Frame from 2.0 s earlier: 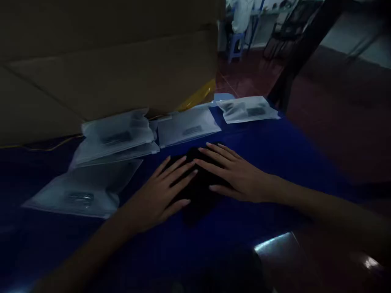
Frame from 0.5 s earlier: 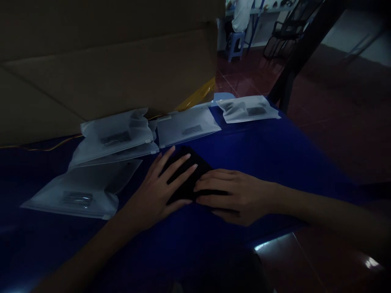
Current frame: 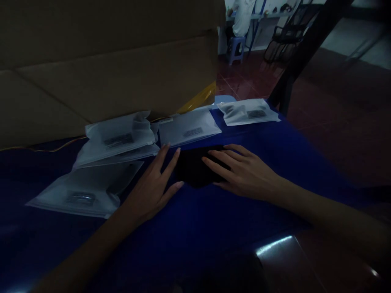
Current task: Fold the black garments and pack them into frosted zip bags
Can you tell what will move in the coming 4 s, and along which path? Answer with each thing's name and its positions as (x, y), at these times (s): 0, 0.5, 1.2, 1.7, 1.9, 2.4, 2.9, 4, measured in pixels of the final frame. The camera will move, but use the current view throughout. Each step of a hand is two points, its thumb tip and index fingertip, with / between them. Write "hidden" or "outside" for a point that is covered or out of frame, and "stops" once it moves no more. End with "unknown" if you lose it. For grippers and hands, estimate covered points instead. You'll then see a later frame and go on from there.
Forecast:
black garment: (200, 166) (205, 170) (202, 189) (201, 187) (200, 194) (195, 195) (197, 204) (199, 187)
frosted zip bag: (189, 128) (189, 128) (190, 133) (191, 145) (193, 146) (195, 149) (203, 153) (200, 152)
left hand: (182, 181)/(180, 150) (183, 180)/(181, 151) (182, 182)/(185, 155) (169, 171)/(177, 161) (170, 174)/(178, 167) (173, 175)/(183, 172) (175, 178)/(185, 171) (180, 180)/(189, 171)
right hand: (215, 180)/(203, 159) (220, 177)/(207, 173) (219, 210)/(204, 187) (218, 186)/(204, 186) (214, 193)/(202, 192) (210, 200)/(199, 197) (209, 214)/(200, 217) (221, 170)/(202, 163)

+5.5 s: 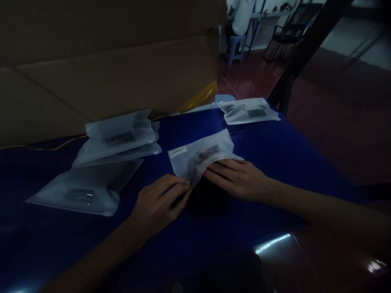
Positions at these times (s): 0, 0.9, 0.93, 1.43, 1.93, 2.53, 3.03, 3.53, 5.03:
black garment: (206, 184) (202, 167) (202, 167) (203, 168) (204, 168) (197, 154) (196, 155) hidden hidden
frosted zip bag: (203, 155) (207, 161) (207, 161) (207, 162) (210, 161) (200, 152) (199, 153) (196, 168) (204, 168)
left hand: (188, 186)/(191, 189) (195, 194)/(195, 195) (195, 196)/(196, 195) (188, 197)/(198, 191) unknown
right hand: (216, 178)/(200, 171) (217, 171)/(204, 170) (216, 172)/(203, 171) (205, 211)/(201, 208) (208, 209)/(207, 209) (234, 157)/(229, 161) (242, 151)/(236, 154) (220, 191)/(218, 184) (207, 196)/(192, 175)

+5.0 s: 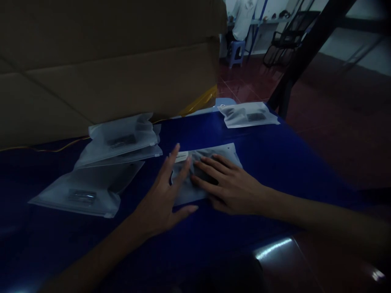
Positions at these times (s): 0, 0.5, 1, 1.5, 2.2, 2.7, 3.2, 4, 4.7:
frosted zip bag: (205, 171) (250, 152) (264, 140) stops
frosted zip bag: (121, 137) (122, 137) (148, 144) (177, 159) (180, 162) (185, 160) (189, 156) (191, 158) (198, 163)
black garment: hidden hidden hidden (179, 163) (182, 166) (185, 164) (189, 159) (191, 160) (196, 167)
left hand: (197, 205)/(190, 158) (173, 170)/(162, 145) (182, 182)/(184, 159) (193, 197)/(201, 188) (194, 196)/(202, 198) (181, 180)/(185, 185) (172, 176)/(174, 180) (180, 183)/(175, 178) (180, 184)/(184, 186)
right hand: (207, 198)/(193, 178) (226, 161)/(232, 147) (249, 141)/(247, 132) (209, 198)/(206, 191) (206, 200)/(205, 201) (213, 192)/(218, 197) (226, 170)/(230, 176) (227, 168)/(231, 169) (215, 180)/(198, 168)

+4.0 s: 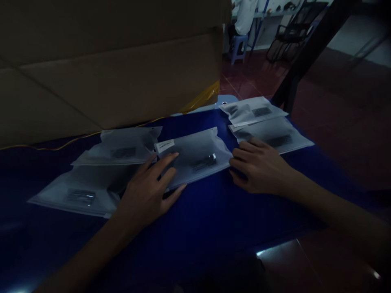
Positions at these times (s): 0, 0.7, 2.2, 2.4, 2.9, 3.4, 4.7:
frosted zip bag: (192, 157) (202, 162) (195, 139) (195, 134) (192, 137) stops
black garment: (192, 159) (198, 166) (200, 175) (201, 185) (207, 189) (203, 184) (194, 174)
left hand: (181, 183)/(176, 177) (181, 184)/(185, 186) (177, 175)/(184, 161) (179, 177)/(185, 155) (189, 196)/(189, 156) (179, 178)/(182, 151) (147, 167)/(153, 155)
right hand: (230, 167)/(234, 168) (218, 180)/(200, 167) (214, 194)/(203, 176) (219, 206)/(204, 186) (218, 178)/(209, 167) (219, 178)/(213, 161) (243, 156)/(229, 132)

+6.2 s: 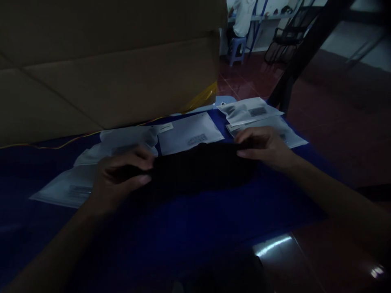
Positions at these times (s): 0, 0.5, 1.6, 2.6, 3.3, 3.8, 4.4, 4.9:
black garment: (195, 171) (195, 212) (199, 207) (197, 204) (199, 199) (195, 195) (196, 187) (194, 172)
left hand: (151, 175)/(150, 171) (141, 249)/(178, 217) (190, 214)/(199, 174) unknown
right hand: (235, 154)/(237, 148) (294, 227)/(274, 227) (217, 180)/(205, 154) (220, 196)/(203, 162) (246, 229)/(236, 205) (246, 212)/(241, 212) (237, 175)/(239, 183) (227, 157)/(219, 136)

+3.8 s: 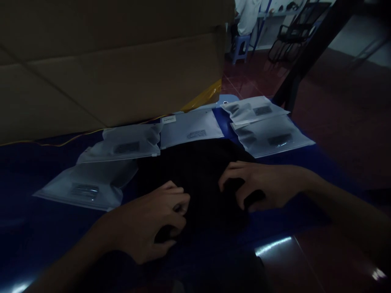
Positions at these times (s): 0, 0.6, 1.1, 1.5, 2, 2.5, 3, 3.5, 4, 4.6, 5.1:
black garment: (199, 195) (200, 187) (197, 172) (199, 171) (198, 174) (200, 173) (202, 173) (204, 173) (219, 176) (194, 181) (194, 177)
right hand: (251, 213)/(245, 214) (243, 176)/(244, 184) (231, 157)/(223, 135) (230, 156)/(217, 147) (225, 187)/(206, 167) (224, 185)/(207, 164) (228, 159)/(225, 145) (229, 154)/(228, 152) (235, 151)/(234, 144) (220, 198)/(203, 148) (209, 204)/(192, 175)

